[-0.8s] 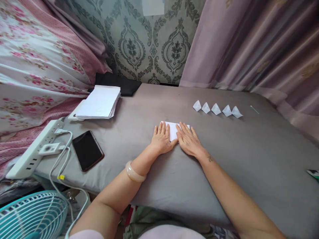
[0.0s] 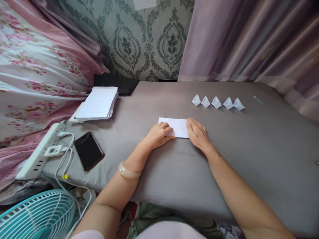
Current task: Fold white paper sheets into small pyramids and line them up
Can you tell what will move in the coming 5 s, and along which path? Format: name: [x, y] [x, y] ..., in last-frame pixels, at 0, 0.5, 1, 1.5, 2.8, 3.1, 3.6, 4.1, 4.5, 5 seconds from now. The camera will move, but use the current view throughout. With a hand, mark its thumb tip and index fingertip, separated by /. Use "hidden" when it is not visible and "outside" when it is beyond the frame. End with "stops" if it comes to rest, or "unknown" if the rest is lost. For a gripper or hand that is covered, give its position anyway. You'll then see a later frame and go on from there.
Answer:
white paper sheet: [174, 128] [176, 122] [178, 126] [178, 121] [177, 123] stops
left hand: [175, 137]/[173, 133] [166, 119]/[165, 120] [168, 127]/[165, 121] [171, 122]/[168, 123] [167, 126]/[165, 130] [167, 126]/[165, 130] [168, 127]/[172, 126] [167, 138]/[173, 134] [162, 135]/[167, 137] [167, 127]/[166, 127]

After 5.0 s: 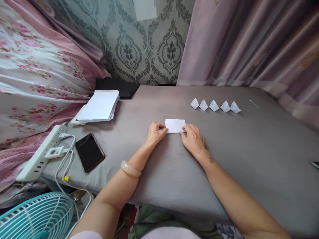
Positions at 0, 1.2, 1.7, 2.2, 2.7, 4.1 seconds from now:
white paper sheet: [175, 126] [171, 116] [171, 124] stops
left hand: [167, 129]/[166, 129] [168, 127]/[171, 127] [162, 134]/[167, 129] [166, 132]/[167, 132] [167, 130]/[165, 133] [165, 130]/[162, 121]
right hand: [182, 132]/[182, 130] [185, 127]/[184, 117] [183, 135]/[177, 132] [180, 128]/[180, 131] [181, 127]/[183, 129] [168, 136]/[170, 130]

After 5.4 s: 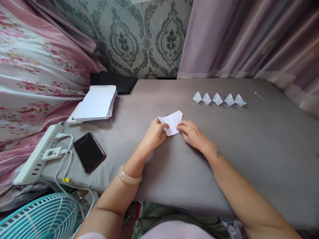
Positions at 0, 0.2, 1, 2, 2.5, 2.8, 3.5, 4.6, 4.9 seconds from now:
left hand: [164, 133]/[169, 128] [165, 131]/[171, 129] [173, 126]/[171, 127] [173, 122]/[167, 128] [171, 125]/[165, 126] [170, 126]/[164, 126] [170, 126]/[165, 125] [170, 125]/[169, 119] [170, 125]/[173, 123]
right hand: [180, 130]/[175, 130] [184, 131]/[176, 131] [185, 131]/[176, 132] [190, 134]/[177, 132] [190, 135]/[177, 133] [189, 134]/[177, 133] [189, 134]/[176, 129] [184, 130]/[174, 126] [189, 131]/[175, 127]

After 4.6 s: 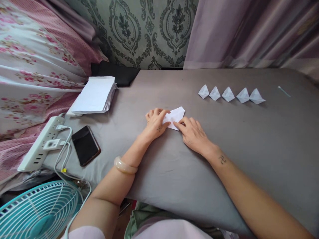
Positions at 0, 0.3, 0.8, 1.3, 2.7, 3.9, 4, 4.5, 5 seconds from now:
left hand: [169, 122]/[169, 115] [169, 122]/[173, 120] [169, 122]/[173, 120] [169, 122]/[172, 119] [167, 124]/[159, 123] [163, 119]/[166, 119] [169, 123]/[174, 123] [175, 128]/[176, 128] [174, 130]/[176, 125]
right hand: [184, 129]/[173, 124] [190, 131]/[175, 125] [181, 132]/[175, 132] [175, 126]/[170, 126] [175, 127]/[170, 127] [175, 129]/[170, 129] [175, 130]/[170, 130] [183, 122]/[180, 126] [182, 115]/[176, 112]

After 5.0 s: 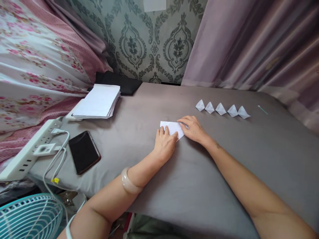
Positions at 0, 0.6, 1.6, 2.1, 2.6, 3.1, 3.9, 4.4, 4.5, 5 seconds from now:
left hand: [176, 138]/[177, 134] [176, 139]/[177, 135] [162, 127]/[163, 120] [164, 126]/[164, 126] [165, 126]/[164, 127] [164, 126]/[164, 127] [164, 126]/[164, 126] [164, 126]/[164, 127] [164, 126]/[164, 127] [162, 128]/[163, 131]
right hand: [182, 124]/[177, 122] [180, 124]/[175, 122] [177, 128]/[171, 128] [177, 127]/[173, 128] [177, 127]/[175, 129] [178, 128]/[175, 129] [185, 128]/[181, 128] [188, 130]/[182, 130] [189, 131]/[182, 130] [192, 132]/[183, 132]

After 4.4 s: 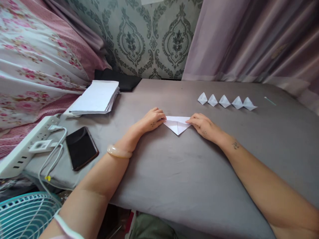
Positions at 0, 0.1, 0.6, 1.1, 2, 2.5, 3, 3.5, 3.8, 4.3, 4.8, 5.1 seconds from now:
left hand: [166, 120]/[165, 121] [165, 120]/[166, 122] [163, 121]/[165, 125] [161, 127]/[163, 129] [165, 130]/[168, 124] [162, 130]/[165, 127] [162, 124]/[166, 127] [167, 124]/[172, 122] [171, 125]/[176, 124] [171, 125]/[171, 126] [169, 121]/[166, 125] [167, 119]/[166, 117]
right hand: [191, 123]/[185, 123] [192, 124]/[184, 123] [195, 125]/[185, 126] [176, 126]/[178, 121] [178, 130]/[183, 123] [189, 128]/[190, 129] [201, 122]/[193, 122] [186, 124]/[178, 124] [185, 125]/[176, 122] [185, 126]/[174, 122] [185, 122]/[183, 125] [186, 121]/[184, 115]

